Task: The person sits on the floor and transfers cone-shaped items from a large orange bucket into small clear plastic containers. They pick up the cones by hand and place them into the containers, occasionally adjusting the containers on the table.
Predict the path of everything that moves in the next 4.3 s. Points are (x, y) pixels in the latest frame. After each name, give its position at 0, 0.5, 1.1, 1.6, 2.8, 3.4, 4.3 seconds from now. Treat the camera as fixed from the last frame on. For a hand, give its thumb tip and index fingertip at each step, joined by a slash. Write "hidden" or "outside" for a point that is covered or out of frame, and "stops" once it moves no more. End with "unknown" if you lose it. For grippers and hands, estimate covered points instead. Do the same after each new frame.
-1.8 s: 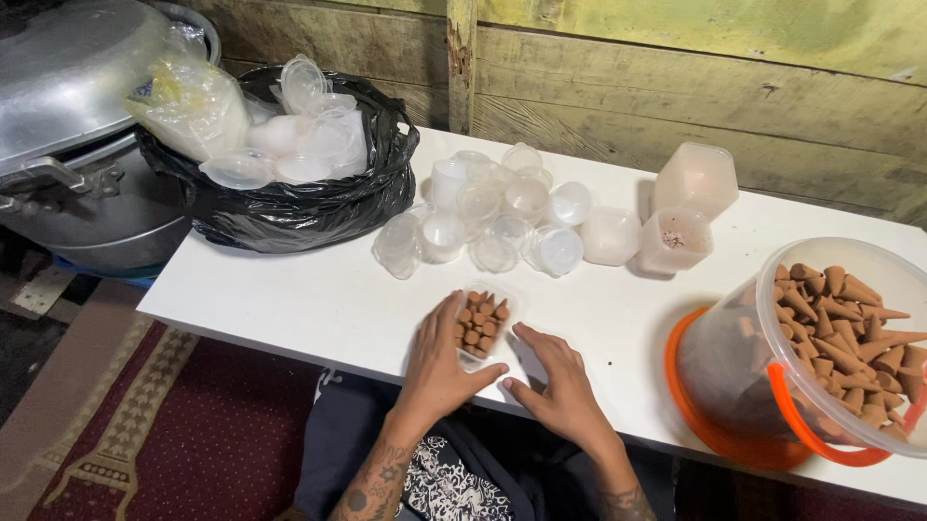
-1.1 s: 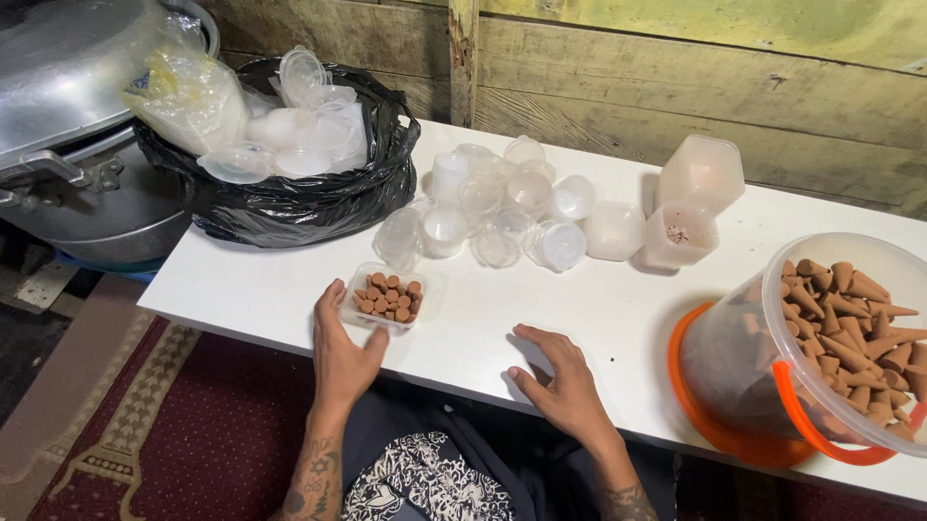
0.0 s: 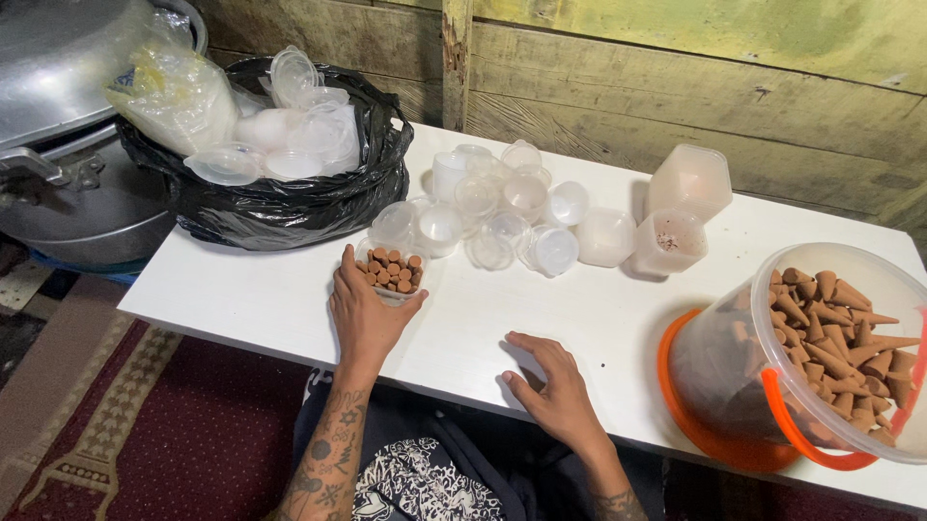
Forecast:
clear rectangular plastic container: (698, 175) (698, 175) (698, 175) (698, 175) (698, 175) (705, 168) (717, 168)
left hand: (424, 297)/(348, 248) (427, 300)/(354, 252) (438, 295)/(362, 254) (434, 303)/(354, 256) (796, 356)/(803, 326) (696, 195)/(699, 178) (699, 175)/(703, 176)
right hand: (506, 376)/(508, 340) (506, 374)/(508, 340) (527, 380)/(526, 346) (616, 380)/(619, 335) (834, 321)/(830, 314) (826, 314)/(823, 310) (823, 322)/(820, 316)

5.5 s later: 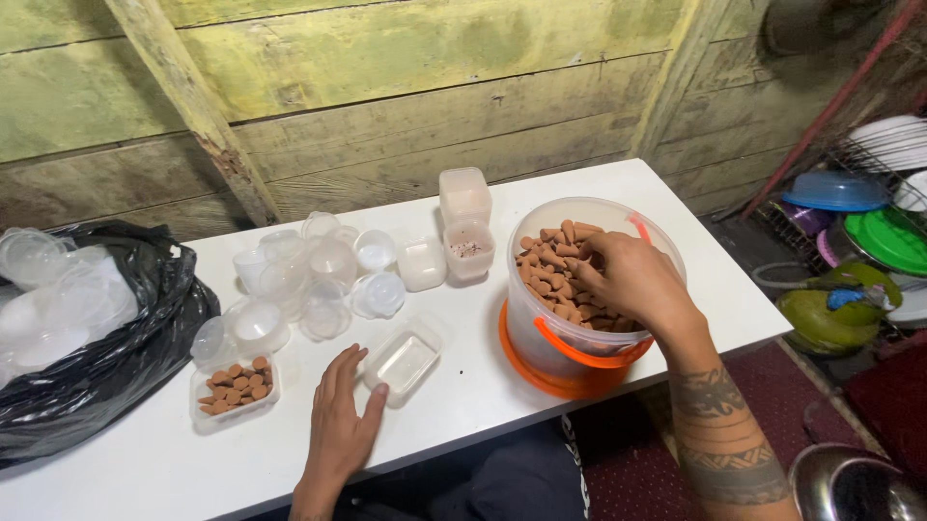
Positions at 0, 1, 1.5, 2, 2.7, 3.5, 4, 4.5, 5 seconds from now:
clear rectangular plastic container: (401, 363) (389, 364) (388, 366) (377, 375) (377, 375) (388, 362) (387, 363) (391, 359) (399, 359)
small brown cone: hidden hidden hidden (582, 256) (410, 376) hidden hidden hidden hidden
left hand: (380, 386)/(364, 351) (390, 394)/(349, 342) (388, 397)/(347, 342) (526, 290)/(523, 262) (419, 385)/(415, 366) (367, 361)/(362, 352) (372, 362)/(370, 355) (381, 374)/(367, 336) (374, 369)/(378, 326)
right hand: (581, 266)/(586, 267) (588, 290)/(582, 288) (580, 279)/(597, 281) (581, 261)/(582, 248) (410, 387)/(408, 372) (413, 366)/(419, 327) (405, 365)/(416, 331) stops

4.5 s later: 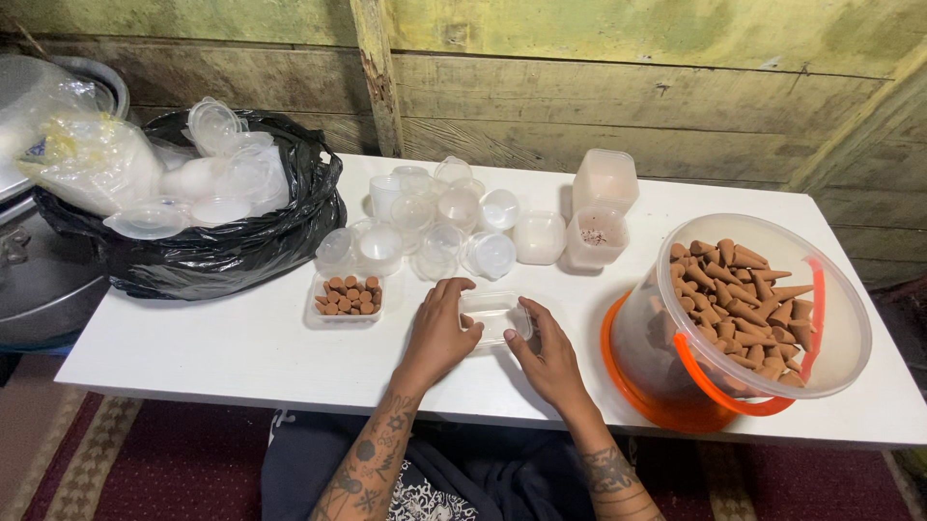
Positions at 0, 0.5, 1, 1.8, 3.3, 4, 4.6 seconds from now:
left hand: (477, 330)/(473, 289) (466, 322)/(481, 283) (467, 321)/(482, 282) (470, 312)/(460, 283) (486, 351)/(464, 294) stops
right hand: (506, 331)/(520, 298) (505, 330)/(521, 298) (509, 334)/(521, 300) (507, 331)/(522, 300) (506, 340)/(526, 300) (496, 347)/(529, 298) (498, 358)/(532, 299)

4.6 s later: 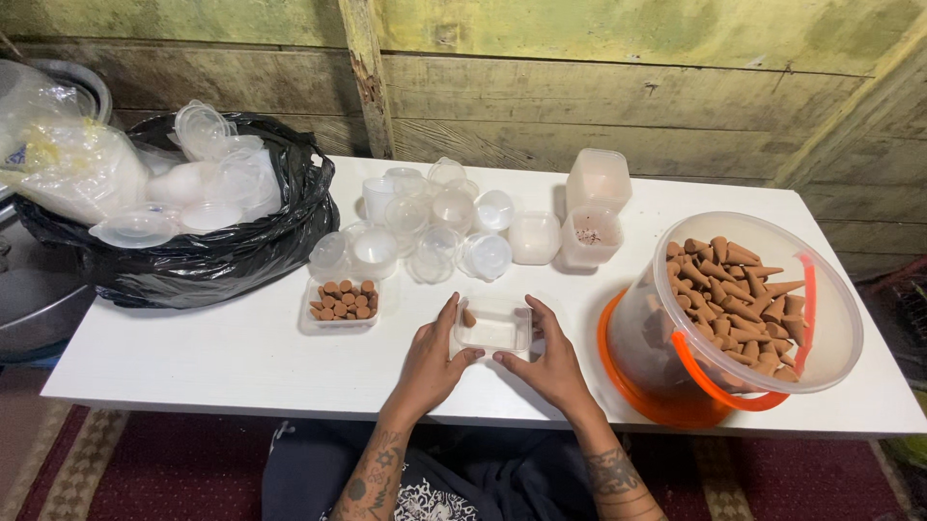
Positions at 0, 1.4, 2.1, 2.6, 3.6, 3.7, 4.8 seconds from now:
small brown cone: hidden hidden hidden (750, 264) (490, 324) stops
left hand: (484, 354)/(455, 295) (698, 310)/(700, 284) (694, 311)/(700, 274) (631, 334)/(623, 266) (508, 362)/(475, 288) (506, 363)/(475, 288) (496, 332)/(478, 297)
right hand: (496, 359)/(529, 299) (748, 285)/(744, 271) (704, 286)/(719, 286) (741, 264)/(743, 262) (502, 322)/(505, 319) (499, 321)/(502, 317) (516, 334)/(533, 306)

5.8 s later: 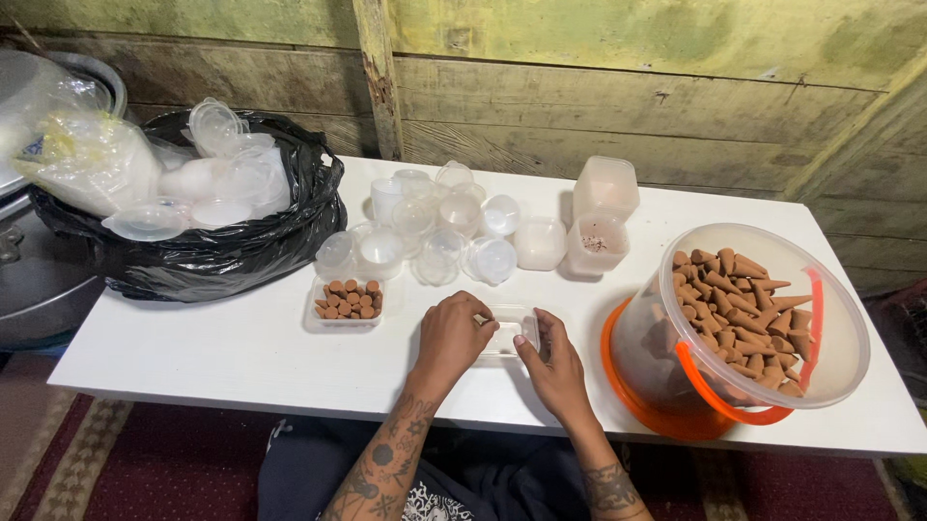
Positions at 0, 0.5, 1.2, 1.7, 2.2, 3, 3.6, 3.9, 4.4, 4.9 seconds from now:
left hand: (491, 326)/(489, 320) (491, 328)/(489, 320) (511, 371)/(482, 301) (495, 337)/(485, 307) (489, 331)/(492, 294) (500, 345)/(482, 304) (538, 298)/(534, 282) (696, 291)/(698, 277) (756, 263)/(766, 244) (716, 285)/(724, 277)
right hand: (517, 339)/(536, 313) (517, 340)/(536, 314) (517, 341)/(535, 314) (516, 338)/(535, 314) (518, 340)/(536, 315) (517, 343)/(534, 315) (550, 362)/(563, 322) (716, 370)/(711, 339) (808, 288)/(805, 280) (770, 297)/(778, 309)

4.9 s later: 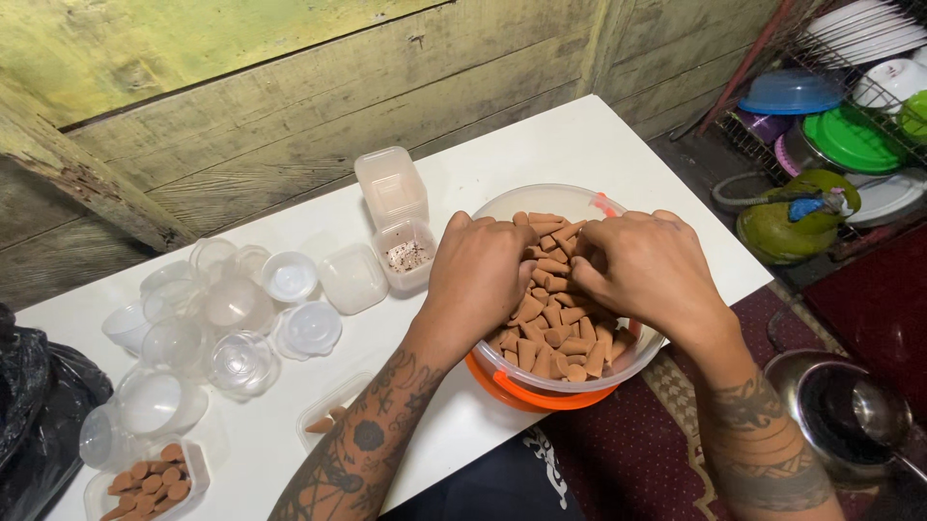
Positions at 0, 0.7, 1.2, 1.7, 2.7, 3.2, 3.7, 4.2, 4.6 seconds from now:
small brown cone: hidden hidden hidden hidden hidden (462, 374) (322, 432) (352, 414) (346, 412)
left hand: (525, 266)/(529, 251) (531, 267)/(529, 253) (532, 285)/(525, 271) (546, 231)/(537, 226) (533, 299)/(531, 273) (452, 393)/(462, 348) (327, 442)/(308, 415) (368, 478)/(291, 406) (363, 468)/(306, 403)
right hand: (576, 255)/(590, 259) (573, 302)/(580, 289) (581, 296)/(589, 283) (579, 280)/(580, 252) (569, 307)/(576, 294) (470, 396)/(486, 380) (334, 445)/(334, 420) (355, 417)/(371, 403) (357, 410)/(357, 401)

